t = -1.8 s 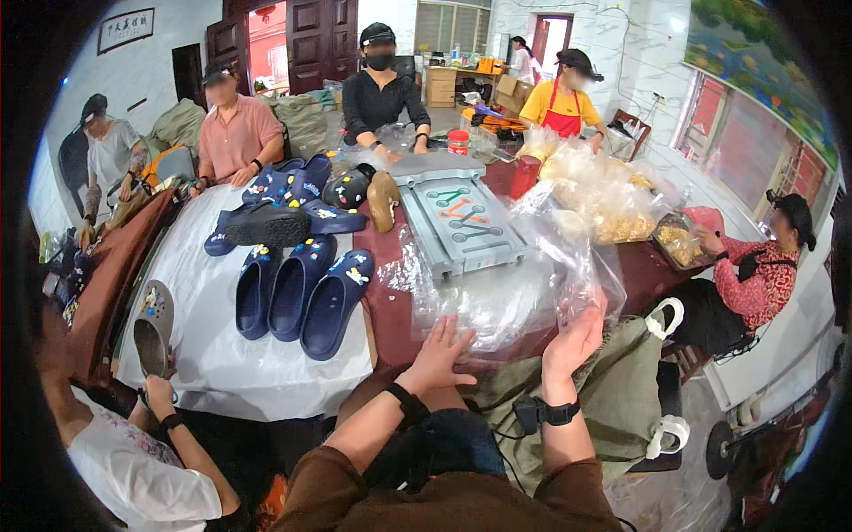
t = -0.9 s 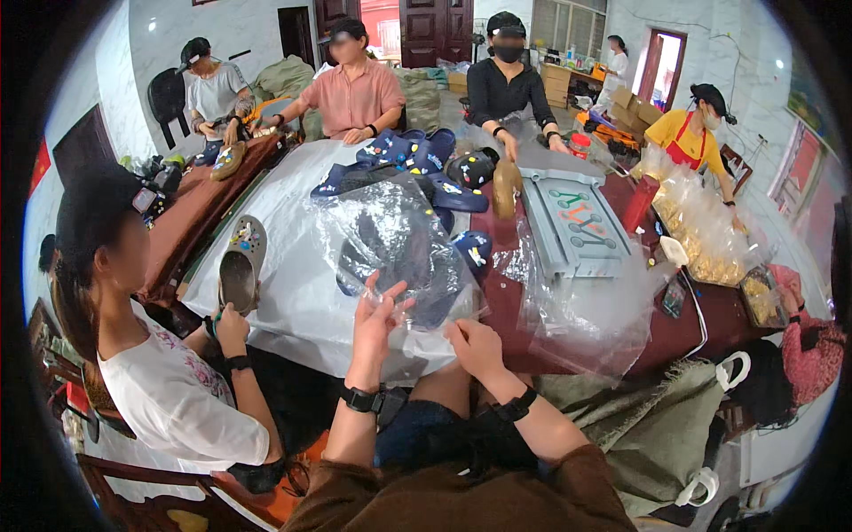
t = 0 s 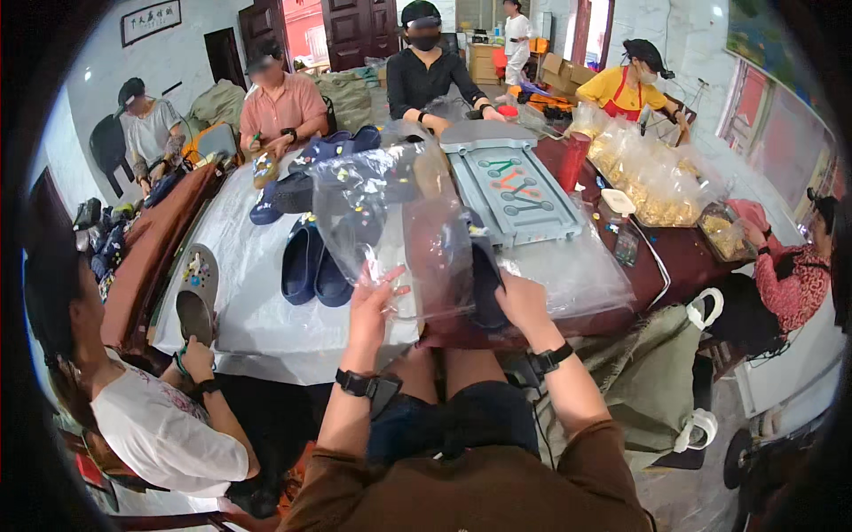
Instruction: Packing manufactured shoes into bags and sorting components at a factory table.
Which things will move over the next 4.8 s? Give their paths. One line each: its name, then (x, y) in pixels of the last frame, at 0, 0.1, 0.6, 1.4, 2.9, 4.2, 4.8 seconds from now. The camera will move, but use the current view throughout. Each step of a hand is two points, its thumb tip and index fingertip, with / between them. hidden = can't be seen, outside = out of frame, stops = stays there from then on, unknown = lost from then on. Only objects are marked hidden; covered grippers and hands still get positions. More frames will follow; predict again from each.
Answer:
clear plastic bag: (393, 223) (397, 247) (393, 272) (390, 272) (389, 248) (412, 259) (411, 256)
navy clog with charms: (485, 277) (485, 283) (472, 273) (506, 279) (461, 358) (513, 344) (495, 345)
left hand: (384, 281)/(372, 258) (390, 298)/(372, 280) (399, 333)/(393, 296) (417, 338)/(418, 317) (403, 290)/(411, 260) (434, 291)/(437, 272) (435, 296)/(439, 282)
right hand: (496, 287)/(500, 276) (503, 297)/(506, 274) (467, 331)/(491, 297) (537, 351)/(531, 314) (512, 374)/(486, 381) (565, 361)/(536, 363) (558, 363)/(524, 367)

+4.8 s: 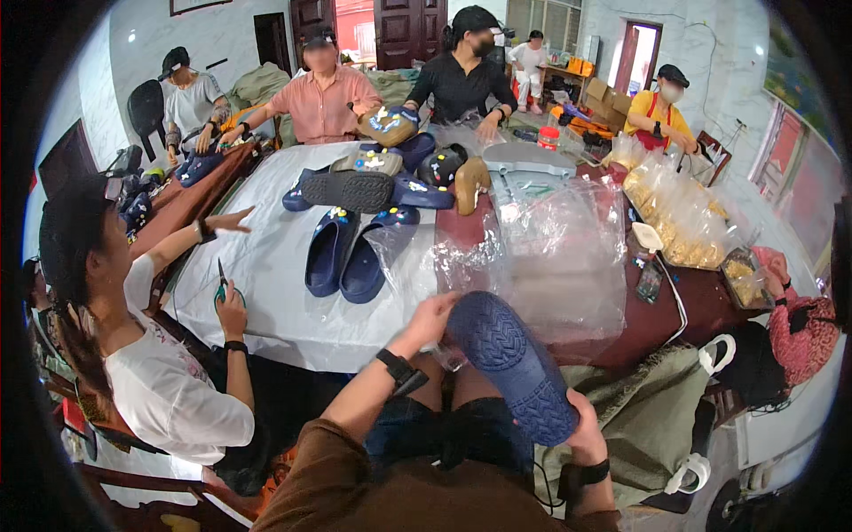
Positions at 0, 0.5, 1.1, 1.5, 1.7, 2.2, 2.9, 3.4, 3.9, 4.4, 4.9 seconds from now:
clear plastic bag: (437, 266) (409, 222) (450, 239) (443, 267) (435, 272) (448, 279) (454, 258) (450, 263) (432, 260) (440, 246) (453, 240)
navy clog with charms: (513, 366) (484, 357) (475, 326) (447, 308) (439, 313) (450, 289) (462, 268) (426, 264) stops
navy clog with charms: (371, 259) (371, 259) (371, 259) (371, 259) (371, 259) (371, 259) (371, 259) (358, 278) (506, 321) (468, 357) (520, 360)
left hand: (455, 308)/(461, 295) (450, 298)/(464, 276) (456, 329)/(483, 313) (439, 332)/(421, 290) (420, 347)/(386, 311) (394, 326)/(393, 284) (374, 305)/(361, 277) (402, 348)/(388, 335) (442, 328)/(398, 284) (391, 270)/(406, 265) (438, 267)/(446, 264)
right hand: (568, 390)/(534, 390) (527, 377)/(504, 376) (507, 360)/(495, 348) (466, 342)/(465, 344) (460, 346)/(461, 345) (478, 295)/(486, 290) (474, 291)/(484, 281) (460, 352)/(466, 325) (572, 391)/(571, 327) (541, 404)/(529, 352) (562, 409)/(562, 365)

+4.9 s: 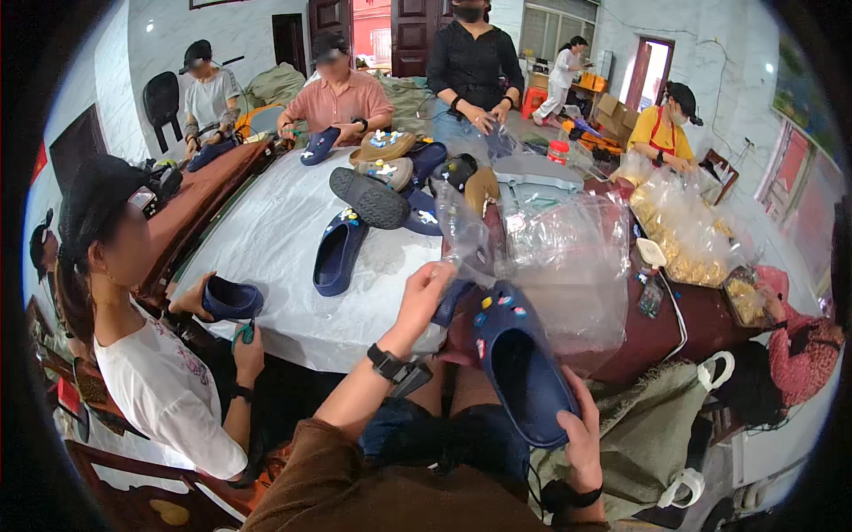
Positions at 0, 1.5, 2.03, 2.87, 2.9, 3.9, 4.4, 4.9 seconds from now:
clear plastic bag: (463, 246) (433, 261) (436, 260) (444, 265) (446, 262) (439, 263) (442, 261) (438, 254)
navy clog with charms: (461, 273) (432, 263) (436, 251) (433, 258) (434, 254) (431, 245) (432, 247) (438, 249)
navy clog with charms: (523, 363) (461, 330) (425, 274) (431, 279) (433, 275) (430, 270) stops
left hand: (448, 271)/(455, 269) (427, 312)/(427, 292) (429, 327)/(431, 312) (451, 331)/(422, 291) (451, 332)/(423, 291) (449, 335)/(424, 300) (452, 335)/(425, 299) (447, 331)/(419, 291)
right hand: (561, 415)/(564, 372) (503, 381)/(502, 340) (435, 319)/(455, 290) (517, 318)/(518, 316) (516, 321)/(516, 318) (472, 333)/(486, 294) (474, 332)/(481, 303) (463, 321)/(473, 294)

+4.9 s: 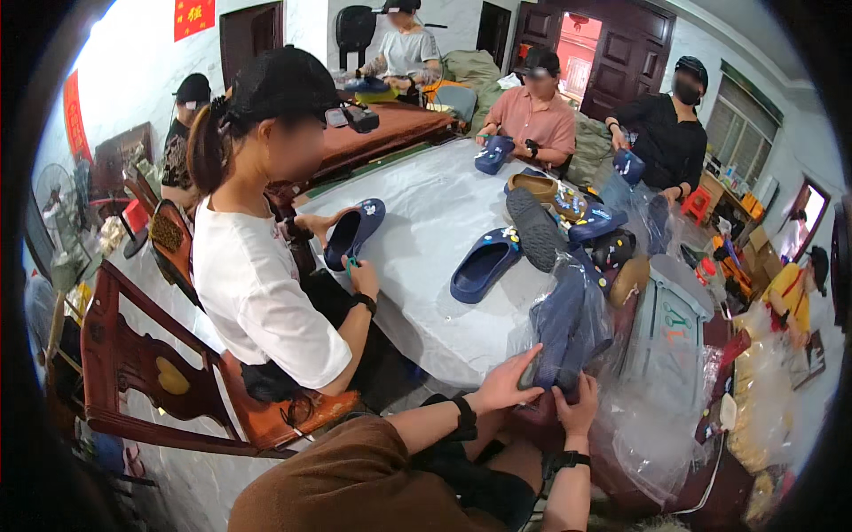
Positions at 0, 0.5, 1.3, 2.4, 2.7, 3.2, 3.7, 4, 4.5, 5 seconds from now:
clear plastic bag: (572, 319) (564, 326) (589, 334) (564, 523) outside outside outside outside outside hidden
navy clog with charms: (584, 322) (575, 333) (597, 329) (567, 521) outside outside outside outside outside hidden
navy clog with charms: (560, 329) (551, 327) (581, 340) (557, 525) outside outside outside outside outside hidden
left hand: (541, 392)/(540, 344) (531, 395)/(531, 351) (505, 357)/(507, 333) (518, 374)/(524, 368) (544, 464)/(552, 460) (527, 462)/(535, 458) (533, 486)/(543, 481) outside/(559, 506) outside outside
right hand: (556, 389)/(580, 371) (547, 389)/(567, 380) (569, 378)/(605, 361) outside (559, 452)/(547, 449) (581, 484)/(563, 478) outside outside outside outside

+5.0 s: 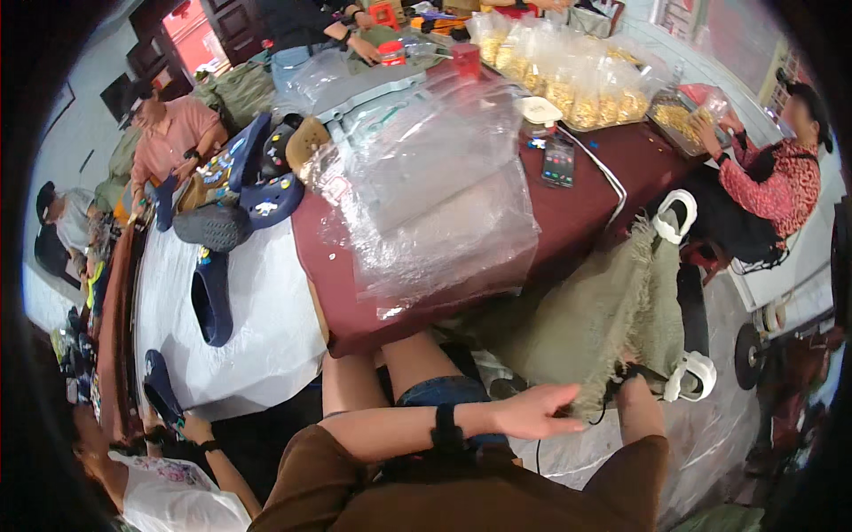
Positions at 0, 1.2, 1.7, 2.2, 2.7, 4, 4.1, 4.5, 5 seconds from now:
clear plastic bag: hidden hidden hidden hidden (394, 213) (420, 250) (414, 251) (219, 230) (225, 285)
green woven sack: (599, 326) (603, 328) (571, 311) (532, 344) (522, 358) stops
left hand: (579, 430)/(574, 409) (570, 434)/(580, 414) (563, 416)/(574, 394) (495, 376)/(503, 346) (323, 359)/(314, 341) (411, 317)/(394, 277) (418, 319)/(400, 277) (269, 341)/(286, 289) (264, 342)/(242, 334)
right hand: (614, 354)/(613, 349) (623, 466)/(626, 459) (652, 444)/(655, 436) (606, 284)/(619, 257) (298, 189)/(311, 165) (449, 218)/(450, 214) (462, 226)/(462, 220) (302, 302)/(291, 288) (306, 331)/(297, 295)

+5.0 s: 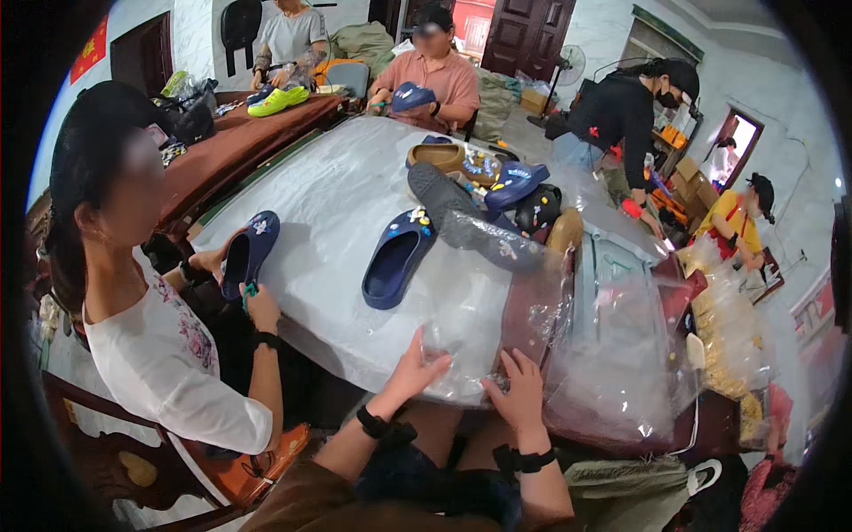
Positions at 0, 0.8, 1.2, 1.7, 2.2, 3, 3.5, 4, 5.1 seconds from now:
navy clog with charms: (398, 257) (377, 249) (482, 319) (497, 315) (501, 315) (544, 365) (538, 435) (508, 431) (552, 449)
clear plastic bag: (486, 306) (505, 333) (505, 333) (505, 333) (505, 333) (481, 323) (501, 315) (490, 315) (531, 342)
left hand: (448, 357)/(423, 327) (387, 326)/(367, 311) (467, 381)/(459, 361) (468, 395)/(462, 354) (469, 396)/(467, 367) (466, 387)/(464, 367) (466, 373)/(482, 349) (478, 377)/(500, 347) (523, 400)/(542, 391)
right hand: (487, 381)/(506, 353) (481, 398)/(492, 369) (496, 375)/(510, 351) (468, 364)/(501, 343) (493, 370)/(525, 347) (573, 408)/(559, 403) (592, 479)/(568, 468) (566, 476)/(534, 475) (605, 494)/(577, 487)

